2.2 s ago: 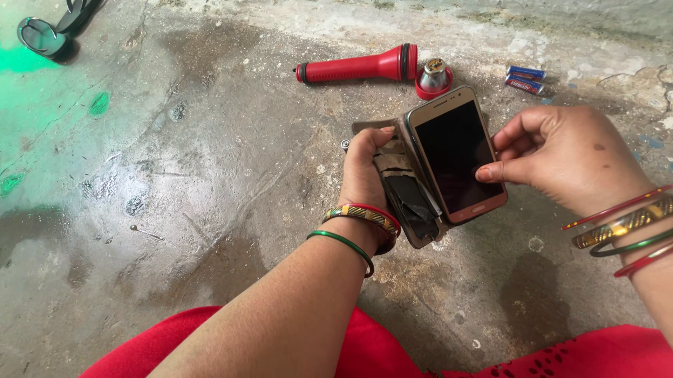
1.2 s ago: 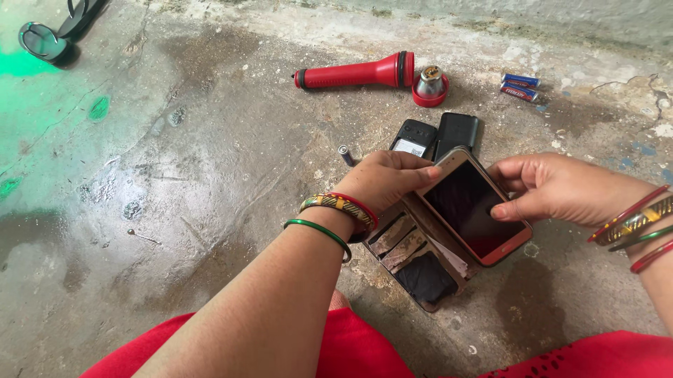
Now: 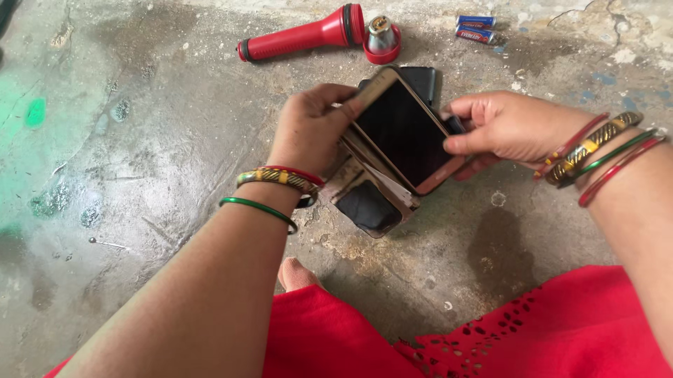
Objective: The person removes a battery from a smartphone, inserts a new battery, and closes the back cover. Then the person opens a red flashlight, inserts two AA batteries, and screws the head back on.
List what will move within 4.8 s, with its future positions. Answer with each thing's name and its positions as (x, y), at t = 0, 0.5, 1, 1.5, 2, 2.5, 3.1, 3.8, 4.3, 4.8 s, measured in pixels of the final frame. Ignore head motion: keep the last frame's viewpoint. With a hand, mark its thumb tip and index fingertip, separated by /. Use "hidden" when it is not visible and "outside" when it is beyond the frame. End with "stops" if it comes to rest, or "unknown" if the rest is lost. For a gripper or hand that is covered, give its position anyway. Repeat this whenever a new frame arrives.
gold smartphone in brown wallet case: (391, 147) (393, 74) (384, 78) (380, 71) (375, 76) (378, 87) (401, 78) (476, 91) (517, 89) (533, 93)
left hand: (363, 101)/(359, 97) (350, 76)/(378, 81) (329, 64)/(381, 63) (333, 60)/(370, 56) (320, 54)/(371, 48) (325, 58)/(381, 56) (340, 56)/(391, 59) (462, 116)/(452, 94) (484, 129)/(453, 69) (486, 143)/(466, 90)
right hand: (440, 143)/(425, 135) (458, 92)/(444, 81) (444, 107)/(426, 76) (450, 98)/(440, 94) (445, 100)/(430, 104) (444, 122)/(428, 107) (443, 135)/(448, 91) (536, 67)/(530, 62) (572, 75)/(580, 70) (628, 79)/(652, 58)

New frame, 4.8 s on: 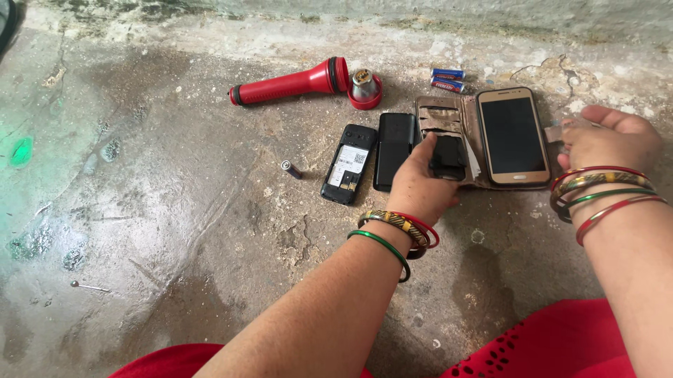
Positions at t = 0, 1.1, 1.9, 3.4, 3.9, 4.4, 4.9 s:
gold smartphone in brown wallet case: (492, 140) (445, 154) stops
red flashlight body: (291, 84) (291, 84) (291, 84) (291, 84) (291, 84) (281, 82) (258, 86)
left hand: (454, 183)/(435, 136) (389, 132)/(395, 77) (284, 128)/(266, 73) (203, 46)/(154, 2) (236, 68)/(201, 26) (252, 103)/(224, 50) (258, 108)/(232, 53)
right hand: (569, 129)/(586, 113) (475, 134)/(475, 92) (408, 133)/(409, 106) (278, 41)/outside (290, 77)/(271, 14) (309, 103)/(304, 63) (295, 97)/(288, 64)

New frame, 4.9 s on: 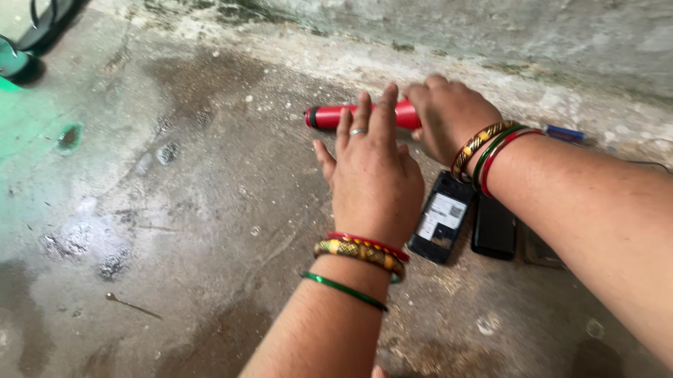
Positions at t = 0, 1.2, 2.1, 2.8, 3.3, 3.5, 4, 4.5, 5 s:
red flashlight body: (373, 116) (613, 255) (533, 243) (502, 211) (414, 187) (403, 176) (372, 178) (374, 180) (384, 172)
blue AA battery: (390, 216) (390, 216) (390, 216) (390, 216) hidden hidden hidden hidden (437, 198)
left hand: (399, 150)/(388, 84) (551, 311)/(521, 204) (573, 279)/(526, 194) (547, 232)/(489, 178) (437, 209)/(404, 180) (427, 193)/(392, 170) (395, 191)/(355, 179) (399, 192)/(362, 180) (415, 180)/(375, 170)
right hand: (415, 134)/(414, 97) outside/(670, 174) (581, 237)/(559, 187) (550, 247)/(540, 205) (476, 268)/(467, 218) (438, 251)/(442, 193) (382, 226)/(387, 206) (380, 226)/(383, 219) (427, 211)/(431, 184)

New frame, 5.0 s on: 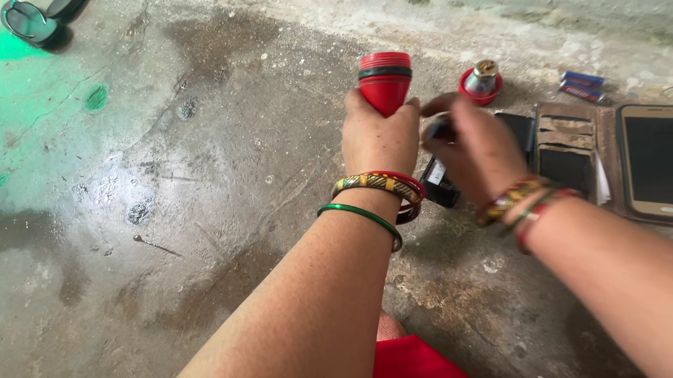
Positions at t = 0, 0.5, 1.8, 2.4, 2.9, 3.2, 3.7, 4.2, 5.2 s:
red flashlight body: (384, 100) (486, 102) (576, 151) (589, 158) (587, 160) (599, 163) (598, 167) (598, 168) (581, 158)
blue AA battery: (437, 128) (604, 116) hidden hidden hidden hidden hidden hidden hidden
left hand: (412, 103)/(375, 100) (525, 110)/(473, 94) (623, 187)/(573, 106) (627, 209)/(581, 115) (629, 212)/(586, 118) (635, 218)/(594, 125) (639, 228)/(600, 128) (639, 225)/(602, 128) (609, 204)/(573, 120)
right hand: (426, 140)/(430, 113) (588, 130)/(589, 86) (615, 108)/(603, 87) (619, 132)/(611, 113) (614, 137)/(621, 123) (632, 151)/(639, 132) (625, 153)/(618, 133) (630, 151)/(621, 134) (613, 126)/(609, 112)

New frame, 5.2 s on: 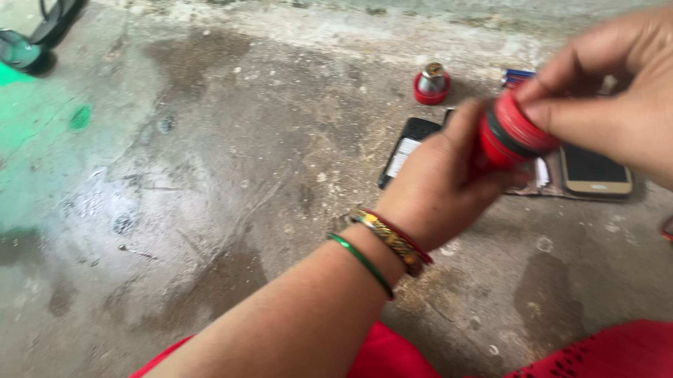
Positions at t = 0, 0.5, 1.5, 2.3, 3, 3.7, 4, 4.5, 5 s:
red flashlight body: (503, 140) (419, 109) (388, 135) (391, 134) (401, 135) (442, 144) (439, 137) (447, 140) (439, 138)
blue AA battery: (512, 83) (512, 83) hidden (518, 76) (512, 81) (559, 81) (534, 76) (496, 93) hidden
left hand: (526, 179)/(496, 106) (438, 125)/(408, 80) (414, 139)/(400, 91) (413, 142)/(402, 89) (425, 143)/(409, 92) (463, 158)/(444, 110) (453, 152)/(430, 105) (460, 157)/(441, 110) (459, 152)/(438, 106)
right hand: (532, 110)/(528, 97) (515, 111)/(520, 74) (485, 80)/(480, 65) (533, 72)/(506, 65) (514, 78)/(511, 63) (558, 66)/(569, 39) (550, 45)/(559, 22) (508, 81)/(517, 56) (476, 109)/(476, 91)

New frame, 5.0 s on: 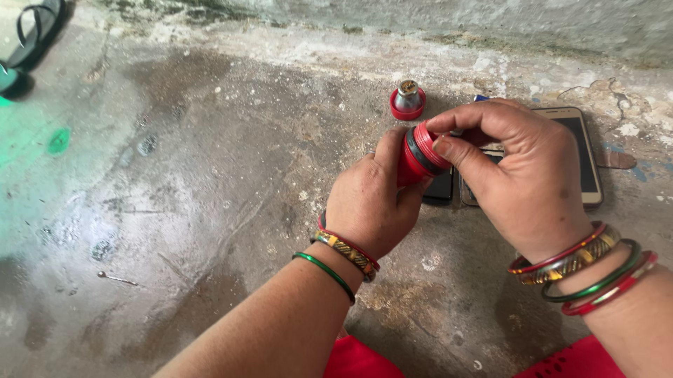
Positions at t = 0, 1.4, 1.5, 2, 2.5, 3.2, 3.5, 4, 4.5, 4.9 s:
red flashlight body: (408, 165) (412, 170) (413, 170) (396, 154) (384, 146) (354, 161) (352, 163) (354, 165) (357, 166) (363, 167)
left hand: (427, 178)/(405, 135) (428, 189)/(415, 136) (427, 189)/(414, 134) (412, 169)/(384, 116) (397, 161)/(371, 114) (374, 165)/(357, 119) (377, 166)/(358, 121) (378, 170)/(364, 122) (378, 174)/(370, 128) (384, 179)/(375, 129)
right hand: (436, 141)/(435, 124) (455, 153)/(445, 137) (458, 155)/(449, 139) (475, 133)/(471, 111) (464, 143)/(470, 108) (441, 106)/(429, 74) (450, 113)/(443, 95) (433, 104)/(427, 67) (432, 112)/(427, 88) (468, 113)/(458, 100)

